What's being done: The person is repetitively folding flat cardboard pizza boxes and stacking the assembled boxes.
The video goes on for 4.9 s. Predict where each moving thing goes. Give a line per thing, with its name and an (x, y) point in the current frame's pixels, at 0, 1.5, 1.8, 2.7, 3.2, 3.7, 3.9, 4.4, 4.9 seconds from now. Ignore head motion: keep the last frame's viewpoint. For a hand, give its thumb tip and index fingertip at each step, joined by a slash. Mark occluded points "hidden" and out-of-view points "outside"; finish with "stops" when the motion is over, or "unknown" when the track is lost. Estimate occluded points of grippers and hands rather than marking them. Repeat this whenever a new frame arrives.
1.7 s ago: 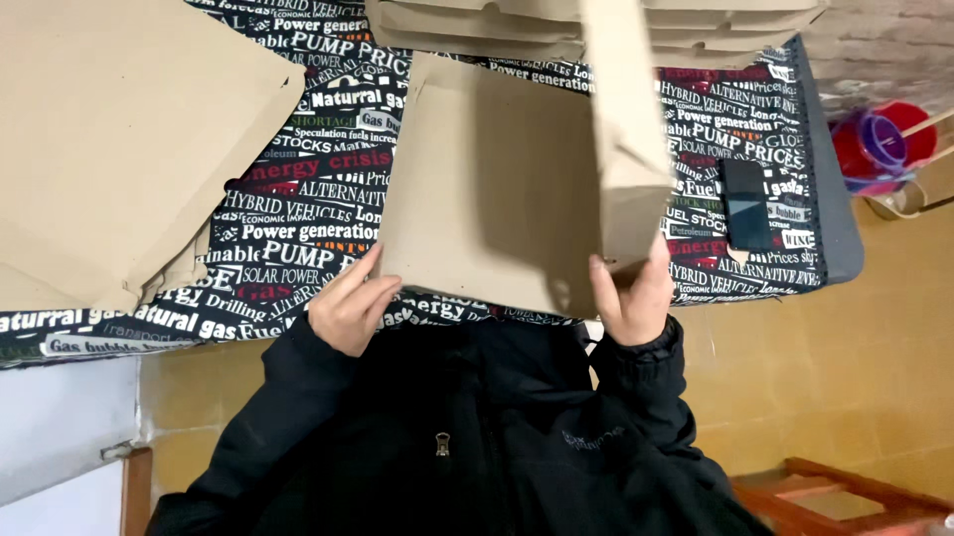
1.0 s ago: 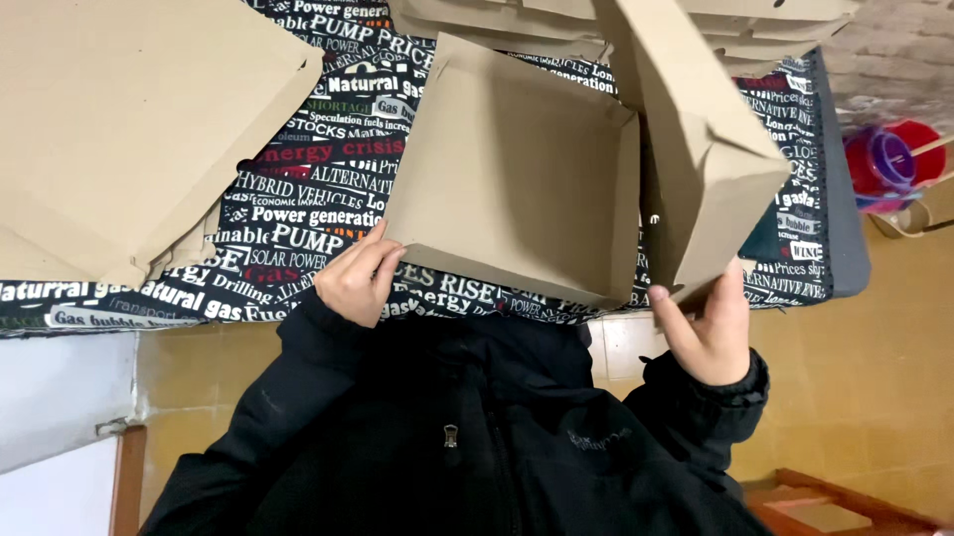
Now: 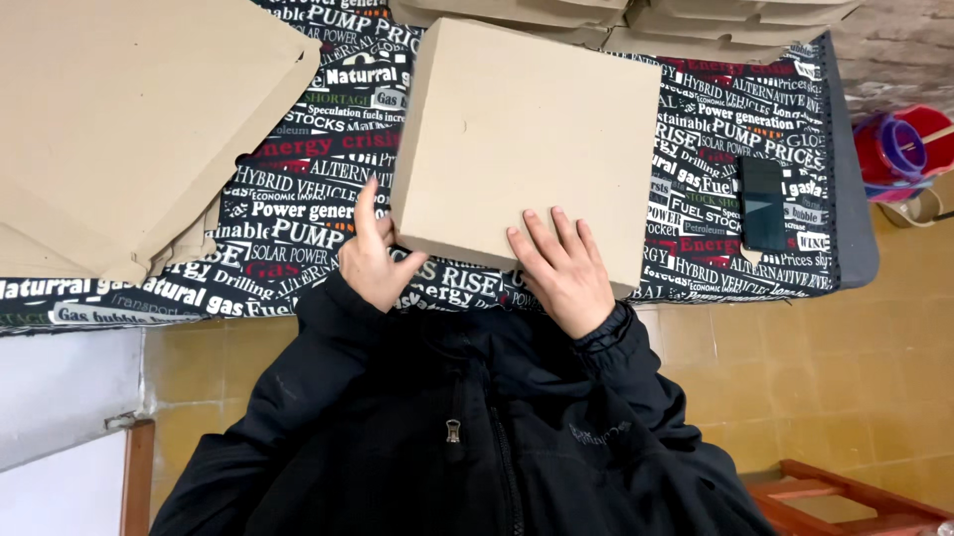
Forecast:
brown cardboard pizza box lid: (529, 149) (506, 157) (497, 154) (490, 149) (490, 151) (491, 142) (490, 146) (474, 157) (534, 113)
left hand: (428, 242)/(371, 187) (426, 33)/(406, 29) (412, 23)/outside (412, 3)/(378, 20) outside/(376, 17) outside (394, 2)/outside (376, 13)/(382, 15) outside
right hand: (524, 275)/(507, 231) (608, 245)/(637, 206) (600, 246)/(625, 206) (561, 271)/(598, 208) (558, 278)/(596, 212) (557, 275)/(593, 211) (556, 275)/(592, 211) (549, 276)/(576, 231) (669, 230)/(689, 224)

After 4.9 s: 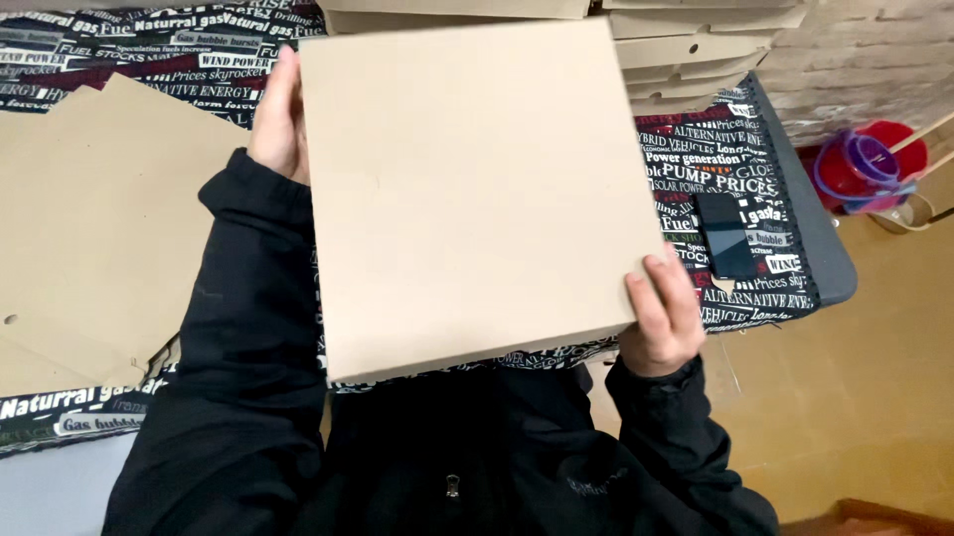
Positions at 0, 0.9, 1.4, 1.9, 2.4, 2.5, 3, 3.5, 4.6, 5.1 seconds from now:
brown cardboard pizza box lid: (477, 197) outside hidden hidden hidden hidden hidden hidden hidden hidden
brown cardboard pizza box tray with finger hole: (107, 223) (107, 223) (107, 223) (97, 224) (148, 257) (197, 273) (407, 351) (481, 242) (477, 231) (482, 232)
right hand: (620, 282)/(635, 275) outside (513, 286)/(515, 245) (521, 296)/(521, 261) (522, 290)/(521, 257) (521, 291)/(522, 255) (546, 385)/(530, 370) (512, 348)/(523, 337) (493, 336)/(515, 328) (483, 347)/(498, 340)

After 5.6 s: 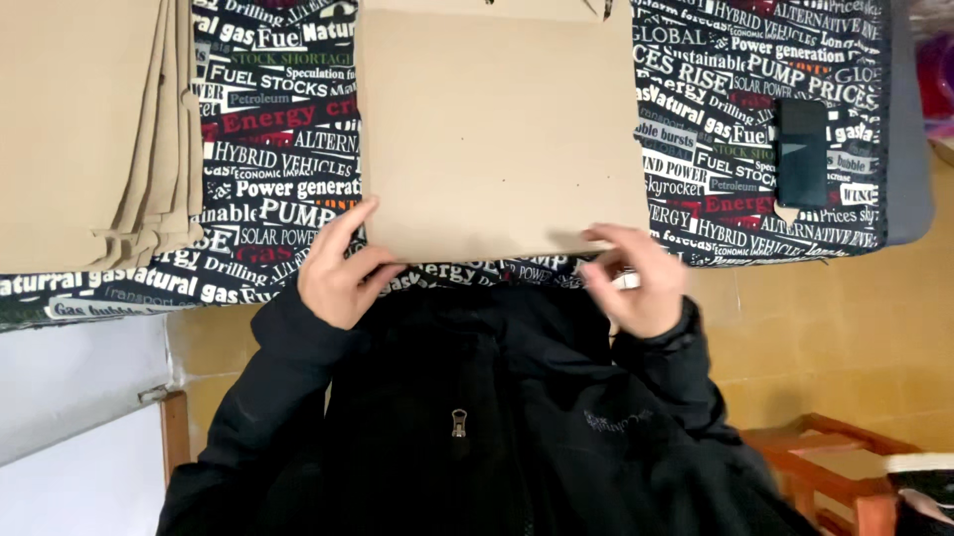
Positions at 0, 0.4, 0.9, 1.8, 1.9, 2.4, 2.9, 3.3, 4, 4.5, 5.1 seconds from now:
brown cardboard pizza box tray with finger hole: (499, 131) (491, 157) (491, 155) (397, 121) (427, 129) (474, 151) (514, 141) (506, 126) (542, 117) (595, 128) (595, 128)
brown cardboard pizza box lid: (72, 127) (72, 127) (72, 127) (72, 127) (72, 127) (72, 127) (72, 127) (72, 127) (72, 127) outside outside
left hand: (402, 259)/(394, 257) (345, 277)/(340, 274) (348, 278)/(345, 274) (405, 292)/(390, 286) (445, 306)/(436, 285) (325, 211)/(342, 191) (351, 273)/(351, 223) (378, 240)/(371, 237) (452, 257)/(454, 219) (111, 219)/(99, 241) (276, 235)/(282, 236)
right hand: (582, 262)/(589, 231) (680, 65)/(675, 70) (643, 53)/(642, 34) (678, 119)/(681, 84) (618, 185)/(615, 158) (531, 305)/(537, 276) (628, 240)/(619, 222) (639, 207)/(637, 182) (589, 246)/(573, 241) (608, 261)/(616, 238) (368, 289)/(353, 223)

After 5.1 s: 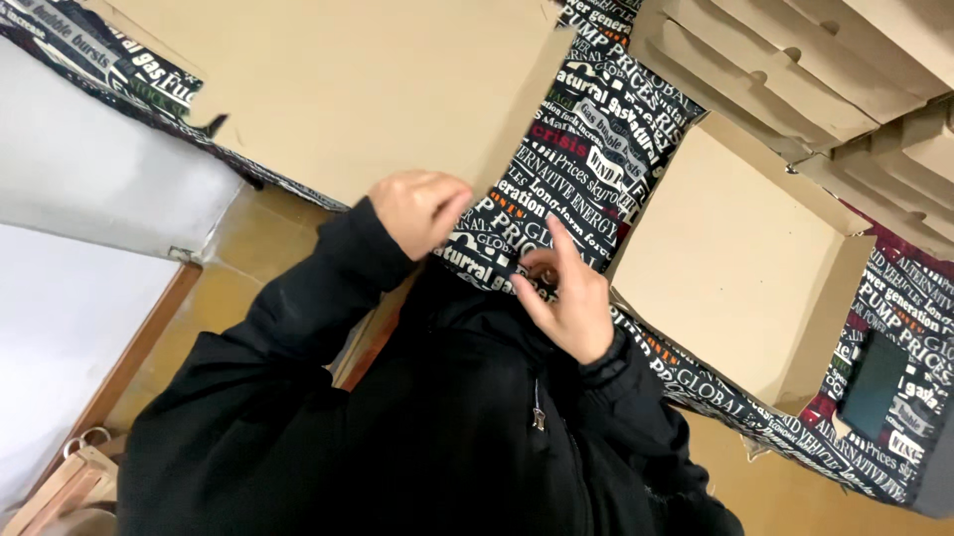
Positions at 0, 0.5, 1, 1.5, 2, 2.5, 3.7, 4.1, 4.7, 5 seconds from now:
brown cardboard pizza box lid: (365, 74) (379, 105) (394, 105) (417, 96) (439, 94) (437, 60) (520, 122) (491, 133) stops
left hand: (468, 192)/(467, 196) (504, 232)/(508, 223) (211, 146)/(243, 110) (279, 136)/(277, 136) (302, 152)/(298, 144) (289, 131)/(283, 127) (327, 158)/(323, 89) outside unknown
right hand: (519, 275)/(552, 220) (475, 260)/(515, 202) (506, 231)/(505, 232) (509, 233)/(508, 234) (504, 241)/(501, 241) (570, 231)/(585, 208) (583, 224)/(620, 195) (585, 236)/(616, 205) (586, 239)/(614, 204) (586, 240)/(607, 202)

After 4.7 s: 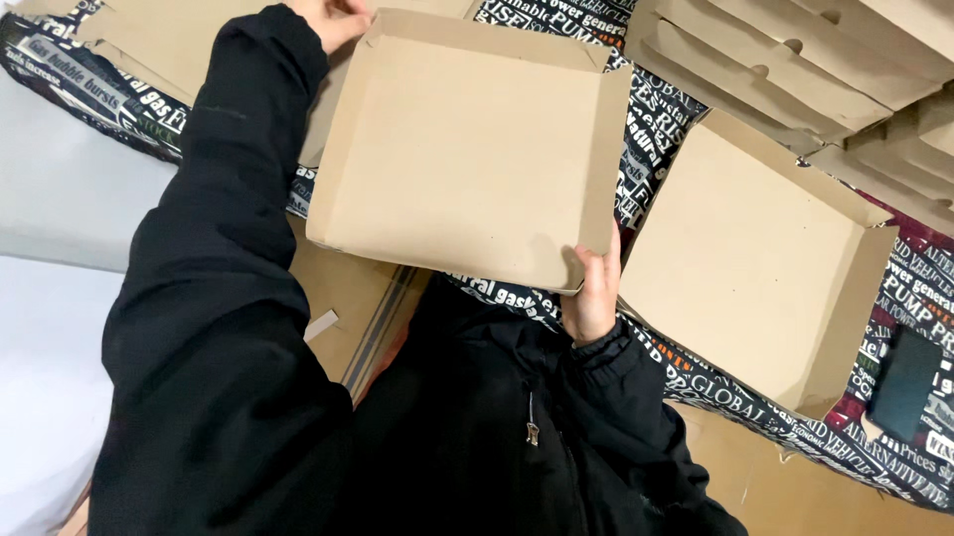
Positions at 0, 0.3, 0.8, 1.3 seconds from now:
right hand: (581, 246)/(608, 208) (579, 247)/(600, 207) (584, 260)/(612, 219) (722, 382)/(676, 377)

